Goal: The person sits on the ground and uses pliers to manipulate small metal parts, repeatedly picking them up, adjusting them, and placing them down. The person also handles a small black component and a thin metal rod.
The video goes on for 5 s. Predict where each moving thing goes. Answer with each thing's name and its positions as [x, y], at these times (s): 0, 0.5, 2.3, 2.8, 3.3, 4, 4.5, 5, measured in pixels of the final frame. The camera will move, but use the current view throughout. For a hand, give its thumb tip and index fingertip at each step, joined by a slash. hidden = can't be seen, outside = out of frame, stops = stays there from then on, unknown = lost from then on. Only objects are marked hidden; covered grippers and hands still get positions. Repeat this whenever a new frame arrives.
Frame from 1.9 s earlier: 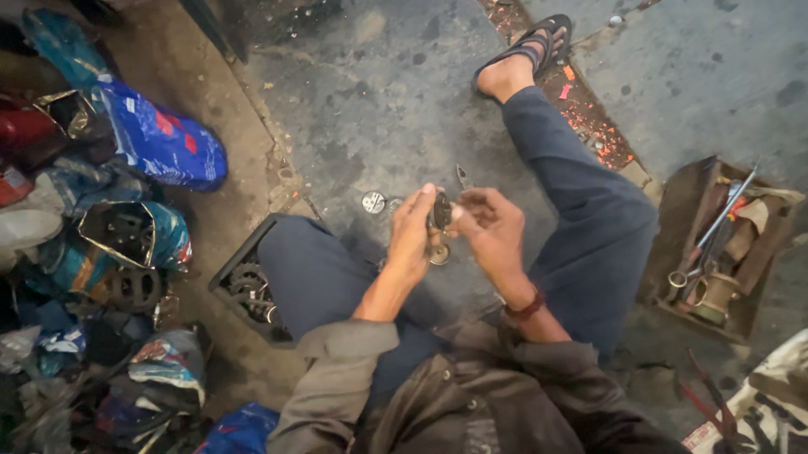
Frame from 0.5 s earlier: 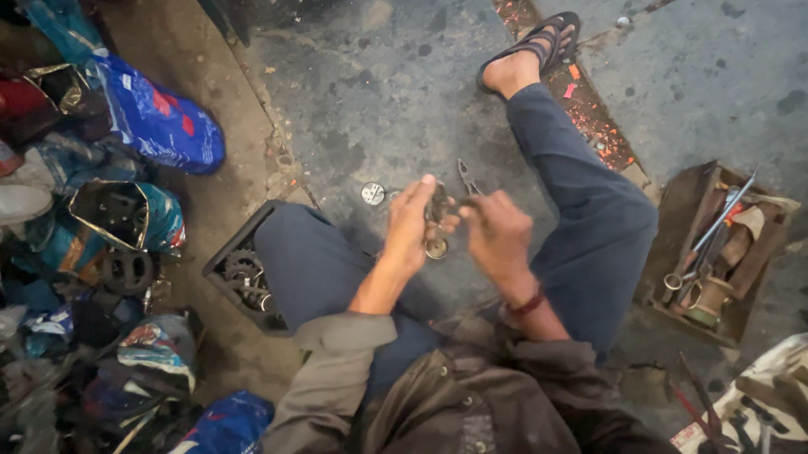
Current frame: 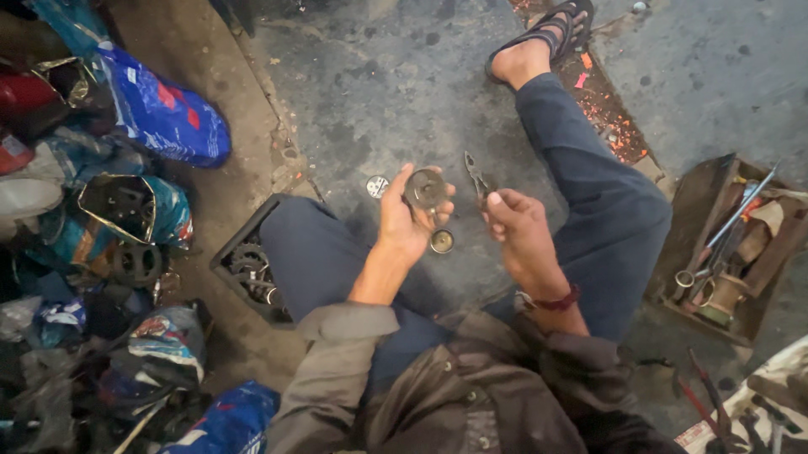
dark round metal disc: [425, 190] [419, 200] hidden hidden hidden hidden hidden [529, 196]
small flat metal bar: hidden hidden hidden hidden hidden [533, 204] [596, 226] [619, 274]
left hand: [405, 167]/[436, 172] [390, 162]/[430, 190] [571, 194]/[538, 178] unknown
right hand: [491, 197]/[483, 202] [486, 200]/[478, 206] [489, 206]/[492, 222] unknown

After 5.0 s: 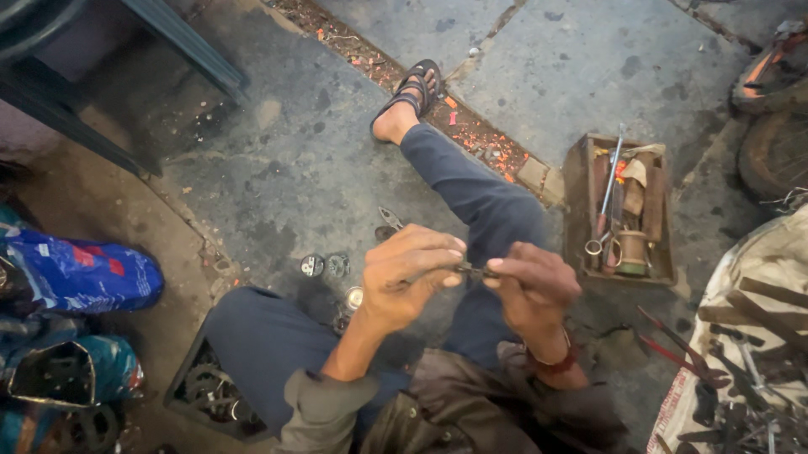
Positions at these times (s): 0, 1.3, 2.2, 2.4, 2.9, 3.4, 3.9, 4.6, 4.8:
small flat metal bar: [473, 270] [469, 275] [469, 291] [471, 292] [473, 285] [475, 299] [475, 321] [481, 307] [487, 301]
left hand: [461, 278]/[456, 255] [462, 287]/[457, 262] [454, 284]/[449, 276] [454, 284]/[446, 277] [463, 282]/[450, 272] [462, 287]/[447, 285] [453, 307]/[445, 309] [468, 308]/[462, 285] [467, 304]/[465, 290]
right hand: [485, 267]/[492, 260] [475, 275]/[480, 260] [485, 287]/[491, 282] [487, 288]/[492, 282] [487, 279]/[497, 274] [498, 285]/[500, 286] [486, 316]/[500, 309] [502, 302]/[506, 300] [503, 293]/[508, 289]

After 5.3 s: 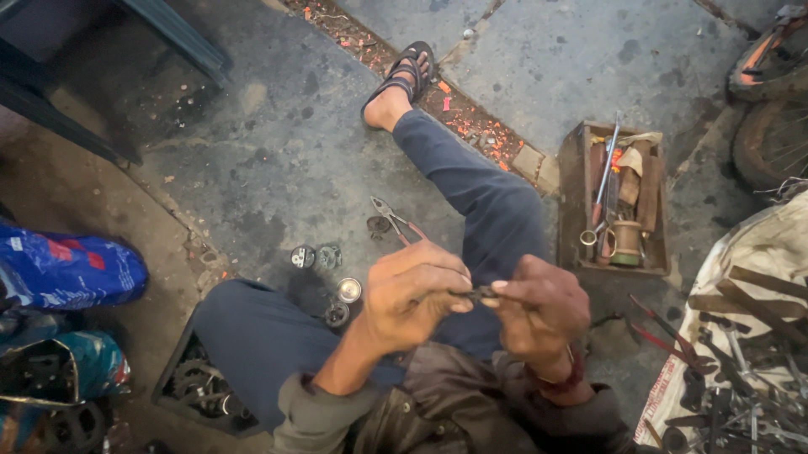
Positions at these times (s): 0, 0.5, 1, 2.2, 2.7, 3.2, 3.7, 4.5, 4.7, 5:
small flat metal bar: [480, 294] [479, 294] [471, 287] [482, 283] [475, 289] [459, 245] [458, 240] [415, 227] [410, 233] [403, 242]
left hand: [474, 303]/[461, 282] [454, 298]/[460, 289] [452, 283]/[456, 274] [451, 286]/[453, 244] [455, 286]/[464, 258] [448, 246]/[446, 231] [444, 245]/[442, 216] [355, 218]/[370, 209] [464, 261]/[480, 236] [426, 248]/[441, 222]
right hand: [488, 285]/[499, 283] [491, 281]/[499, 273] [482, 280]/[492, 272] [505, 280]/[502, 280] [497, 288]/[487, 298] [470, 252]/[473, 241] [471, 244]/[475, 240] [427, 238]/[424, 240] [425, 261]/[415, 237] [422, 241]/[419, 240]

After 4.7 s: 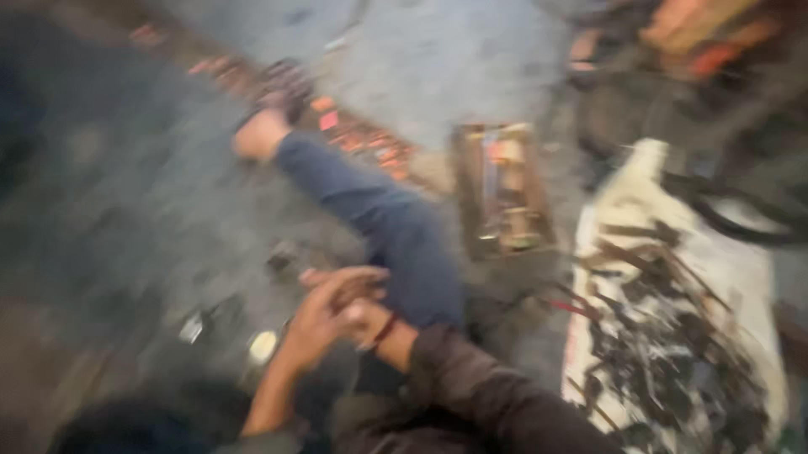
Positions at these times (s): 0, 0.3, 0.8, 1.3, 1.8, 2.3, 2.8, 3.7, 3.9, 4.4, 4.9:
pliers with pink-red handles: [278, 276] [278, 276] [278, 276] [278, 276] [278, 276] [267, 289] [269, 291] [273, 302] [253, 323] outside outside
small flat metal bar: [309, 277] [303, 288] [293, 307] [294, 301] [297, 310] [319, 329] [319, 329] [319, 329] hidden hidden hidden
black and silver round bell base with lever: [192, 328] [192, 328] [192, 328] [206, 331] [190, 324] [120, 366] [123, 340] [51, 405] [26, 422] [29, 420] [62, 418]
left hand: [360, 309]/[373, 273] [320, 302]/[332, 267] [168, 300]/[154, 295] [208, 345]/[194, 315] [209, 326]/[185, 319] [194, 341]/[155, 326] [182, 325]/[166, 300] [110, 370]/[109, 327] [105, 378]/[89, 336] [51, 376]/[110, 325] [87, 356]/[155, 329]
right hand: [331, 303]/[316, 279] [325, 280]/[322, 279] [304, 310]/[311, 316] [305, 303]/[312, 309] [300, 312]/[312, 308] [318, 309]/[327, 307] [326, 310]/[333, 301] [300, 291]/[308, 303] [292, 318]/[289, 317] [295, 446]/[251, 403] outside

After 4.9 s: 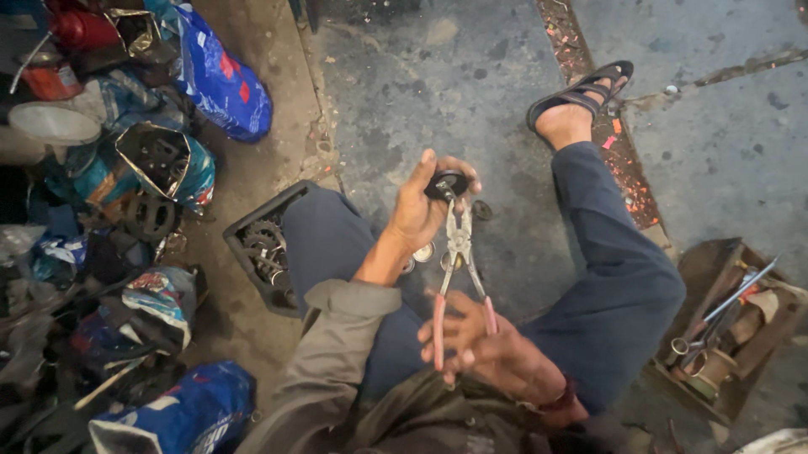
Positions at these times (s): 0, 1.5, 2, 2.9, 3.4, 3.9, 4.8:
pliers with pink-red handles: [460, 265] [494, 231] [464, 261] [486, 235] [466, 255] [470, 255] [477, 265]
left hand: [424, 151]/[467, 173] [463, 161]/[456, 172] [415, 146]/[457, 165] [451, 161]/[461, 169] [417, 149]/[457, 165] [426, 155]/[464, 172] [413, 141]/[456, 155]
right hand: [465, 361]/[425, 291] [511, 274]/[535, 231] [484, 343]/[439, 284] [497, 293]/[530, 234] [492, 339]/[443, 275] [494, 341]/[440, 272] [502, 342]/[463, 277]

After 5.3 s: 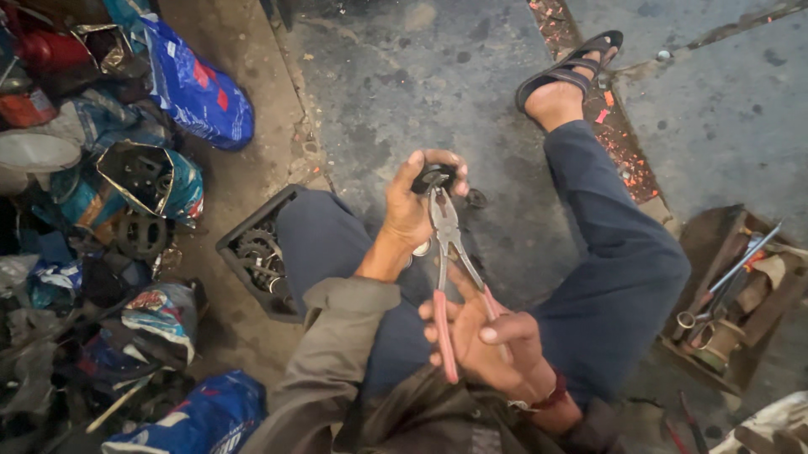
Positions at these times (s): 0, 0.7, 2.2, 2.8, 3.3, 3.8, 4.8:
pliers with pink-red handles: [451, 252] [473, 255] [457, 265] [465, 253] [458, 269] [465, 252] [469, 257]
black and silver round bell base with lever: [433, 178] [434, 177] [441, 176] [453, 187] [443, 178] [449, 183] [450, 178]
left hand: [414, 157]/[449, 163] [429, 148]/[450, 163] [429, 144]/[454, 162] [441, 156]/[470, 179] [438, 148]/[460, 165] [434, 153]/[465, 174] [436, 144]/[465, 166]
right hand: [489, 336]/[436, 258] [494, 313]/[475, 254] [493, 325]/[446, 270] [489, 330]/[456, 271] [493, 329]/[451, 269] [502, 324]/[449, 273] [507, 320]/[450, 263]

